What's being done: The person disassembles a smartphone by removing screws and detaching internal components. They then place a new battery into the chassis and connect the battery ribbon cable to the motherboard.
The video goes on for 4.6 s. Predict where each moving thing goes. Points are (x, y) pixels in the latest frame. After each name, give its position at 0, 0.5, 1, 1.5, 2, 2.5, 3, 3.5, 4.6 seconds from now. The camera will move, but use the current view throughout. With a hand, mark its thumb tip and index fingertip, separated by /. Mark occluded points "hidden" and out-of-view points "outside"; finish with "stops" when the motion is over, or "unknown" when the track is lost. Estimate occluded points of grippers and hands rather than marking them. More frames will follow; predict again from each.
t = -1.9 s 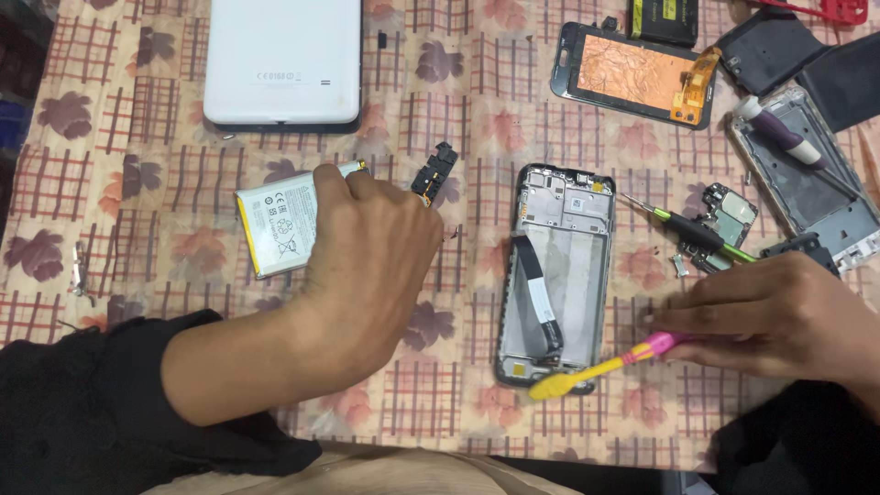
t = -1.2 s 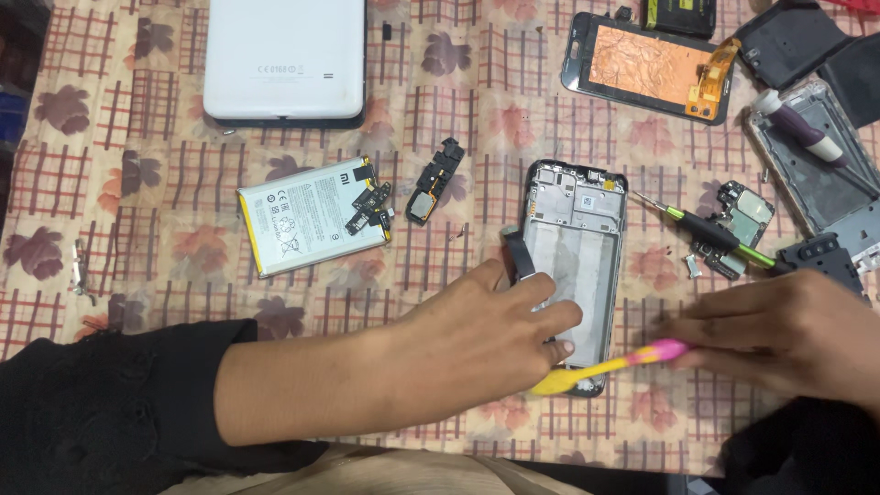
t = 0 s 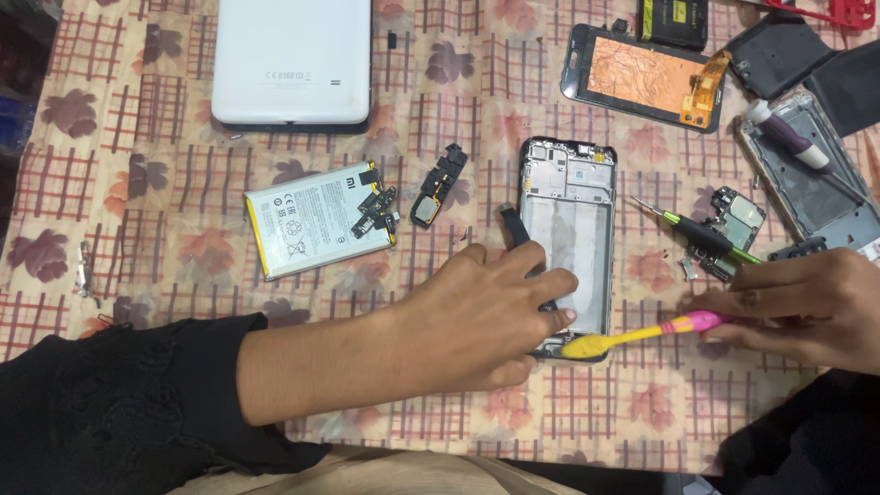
yellow and pink toothbrush: (690, 323) (684, 332) (685, 327) (656, 330) (701, 313) (766, 167) (764, 157) stops
green and black screwdriver: (705, 238) (705, 238) (705, 238) (705, 238) (705, 238) (705, 238) (719, 230) (759, 212) (778, 260)
black loudspeaker module: (439, 186) (439, 186) (439, 186) (439, 186) (439, 186) (439, 186) (439, 186) (439, 186) (451, 166)
black ribbon cable with white label: (531, 264) (530, 263) (532, 262) (528, 263) (527, 256) (525, 261) (532, 256) (550, 263) (550, 263)
left hand: (516, 369)/(546, 313) (514, 374)/(555, 321) (509, 366)/(572, 324) (508, 368)/(558, 322) (503, 362)/(555, 315) (505, 364)/(563, 314) (509, 360)/(562, 312) (497, 312)/(585, 262) (408, 157)/(419, 146)
right hand: (733, 338)/(701, 309) (718, 356)/(686, 323) (718, 356)/(690, 322) (715, 349)/(699, 317) (711, 329)/(703, 306) (785, 203)/(794, 161) (722, 257)/(732, 218) (758, 228)/(776, 190) (735, 287)/(757, 236)

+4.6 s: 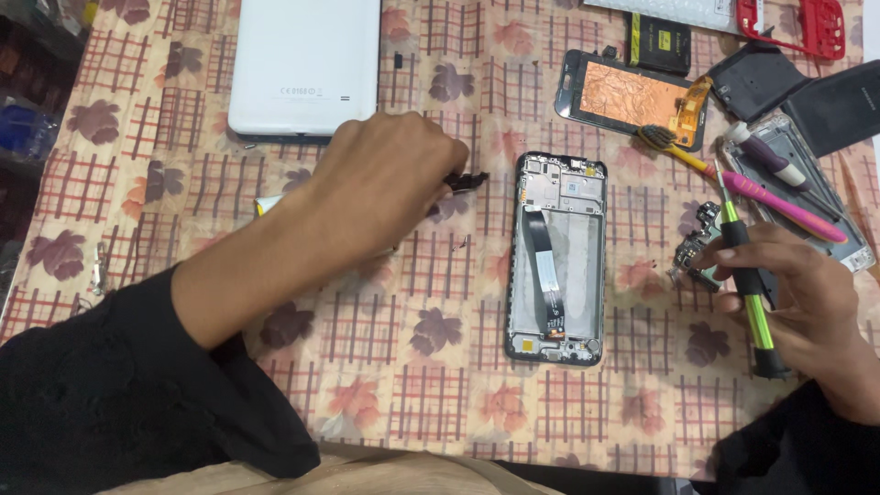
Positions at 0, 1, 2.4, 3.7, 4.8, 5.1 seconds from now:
green and black screwdriver: (745, 272) (728, 278) (639, 396) (656, 386) (661, 351) (637, 382)
small black charging circuit board: hidden hidden (576, 350) (587, 388) (578, 355) (571, 351)
black loudspeaker module: (455, 183) (434, 175) stops
left hand: (415, 174)/(426, 165) (446, 235)/(500, 213) (534, 362)/(553, 354) (565, 409)/(565, 399) (541, 365)/(509, 373) (535, 378)/(503, 382)
right hand: (711, 299)/(727, 252) (704, 287)/(705, 269) (619, 397)/(609, 389) (614, 432)/(624, 389) (617, 411)/(635, 363) (613, 403)/(614, 383)

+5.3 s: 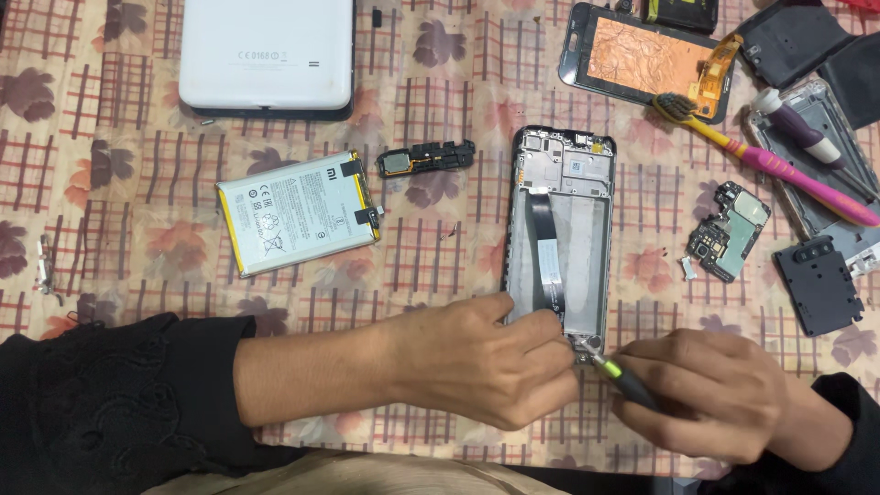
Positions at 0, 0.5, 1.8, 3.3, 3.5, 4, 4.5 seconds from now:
green and black screwdriver: (646, 400) (631, 397) (632, 393) (633, 355) (650, 344) (643, 372) (644, 372)
left hand: (554, 371)/(514, 367) (552, 359)/(514, 357) (549, 365)/(527, 359) (538, 363)/(529, 356) (547, 370)/(546, 351) (549, 364)/(551, 342) (565, 388)/(544, 347)
right hand: (623, 395)/(620, 392) (629, 395)/(611, 387) (632, 396)/(616, 390) (623, 379)/(622, 360) (621, 366)/(639, 351) (631, 381)/(628, 378) (635, 389)/(628, 379)

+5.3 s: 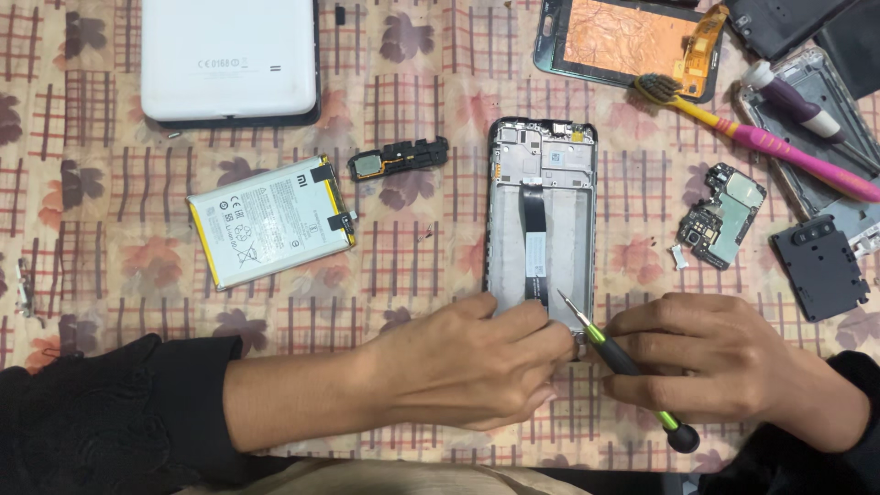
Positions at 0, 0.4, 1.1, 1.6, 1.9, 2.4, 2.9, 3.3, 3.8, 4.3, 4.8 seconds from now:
green and black screwdriver: (626, 368) (639, 351) (630, 360) (623, 372) (621, 372) (632, 375) (639, 363) (617, 371) (613, 368) (617, 380) (619, 380)
left hand: (543, 391)/(514, 352) (545, 384)/(536, 346) (549, 397)/(527, 334) (540, 403)/(527, 340) (544, 401)/(517, 338) (561, 412)/(534, 340) (555, 385)/(515, 336) (552, 379)/(515, 331) (550, 381)/(519, 338) (547, 356)/(536, 336) (547, 354)/(531, 330)
right hand: (619, 392)/(615, 377) (610, 360)/(621, 357) (616, 387)/(614, 370) (625, 385)/(609, 377) (622, 386)/(609, 379) (633, 373)/(614, 375) (630, 364)/(619, 364) (615, 374)/(604, 375) (610, 373)/(601, 369) (613, 386)/(606, 378) (623, 387)/(607, 382)

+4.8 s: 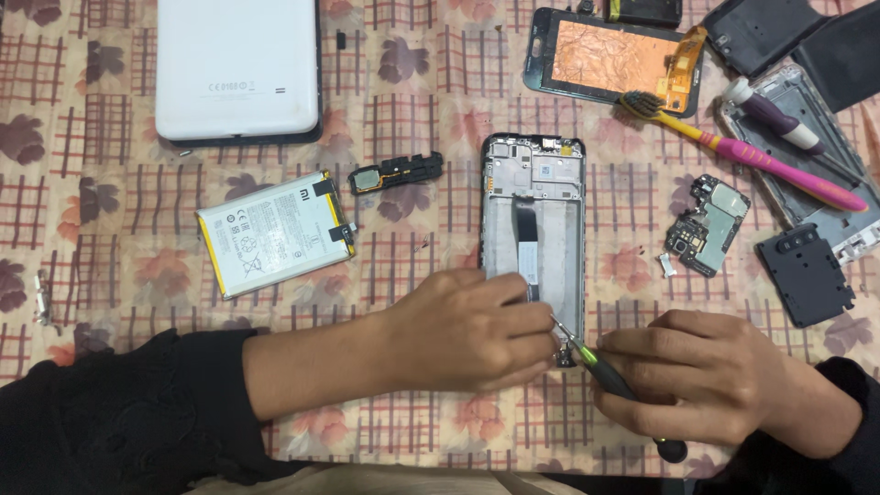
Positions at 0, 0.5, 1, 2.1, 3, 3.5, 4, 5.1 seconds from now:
green and black screwdriver: (619, 388) (615, 390) (616, 394) (703, 438) (675, 416) (673, 417) (676, 421) (686, 408)
small black charging circuit board: (564, 353) (555, 354) (559, 355) (568, 365) (569, 368) (574, 369) stops
left hand: (547, 363)/(531, 339) (537, 354)/(531, 340) (520, 368)/(521, 348) (528, 379)/(520, 367) (529, 376)/(537, 358) (535, 381)/(526, 366) (536, 385)/(513, 374) (540, 378)/(521, 369)
right hand: (623, 395)/(608, 390) (621, 402)/(604, 390) (618, 394)/(606, 391) (672, 467)/(690, 456) (720, 448)/(668, 429) (697, 452)/(658, 429) (720, 451)/(676, 437) (710, 427)/(694, 433)

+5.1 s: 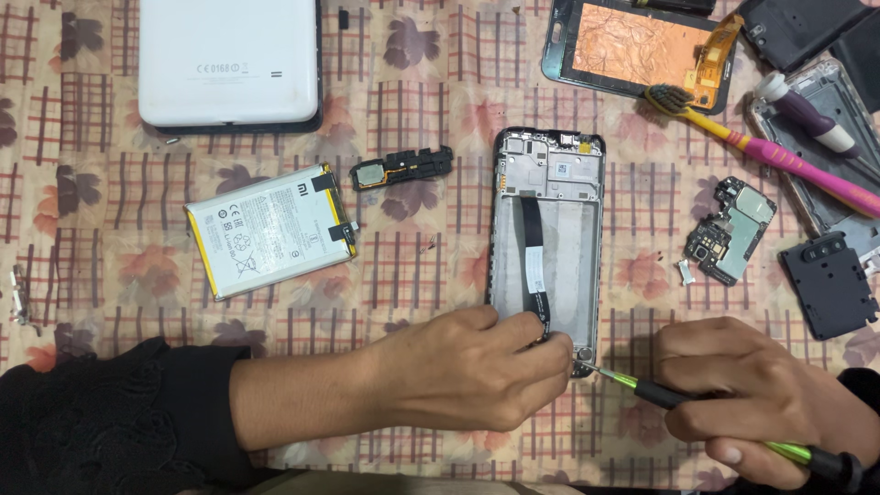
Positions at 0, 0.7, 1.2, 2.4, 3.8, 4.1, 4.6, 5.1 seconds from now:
green and black screwdriver: (687, 406) (683, 412) (732, 392) (673, 358) (676, 352) (678, 352) (690, 345) (680, 337)
small black charging circuit board: (580, 363) (587, 357) (581, 353) (558, 353) hidden hidden hidden hidden
black loudspeaker module: (401, 168) (401, 168) (401, 168) (416, 155) (560, 356) (564, 357) (558, 356) (560, 347)
left hand: (542, 372)/(522, 362) (562, 483)/(530, 353) (569, 413)/(535, 351) (397, 166)/(382, 142) (504, 350)/(551, 322) (503, 356)/(538, 336) (535, 386)/(514, 353) (524, 354)/(527, 343)
right hand: (712, 426)/(694, 431) (693, 439)/(662, 425) (775, 427)/(739, 423) (651, 379)/(652, 359) (646, 377)/(655, 354) (646, 376)/(656, 353) (657, 363)/(667, 347) (648, 351)/(651, 338)

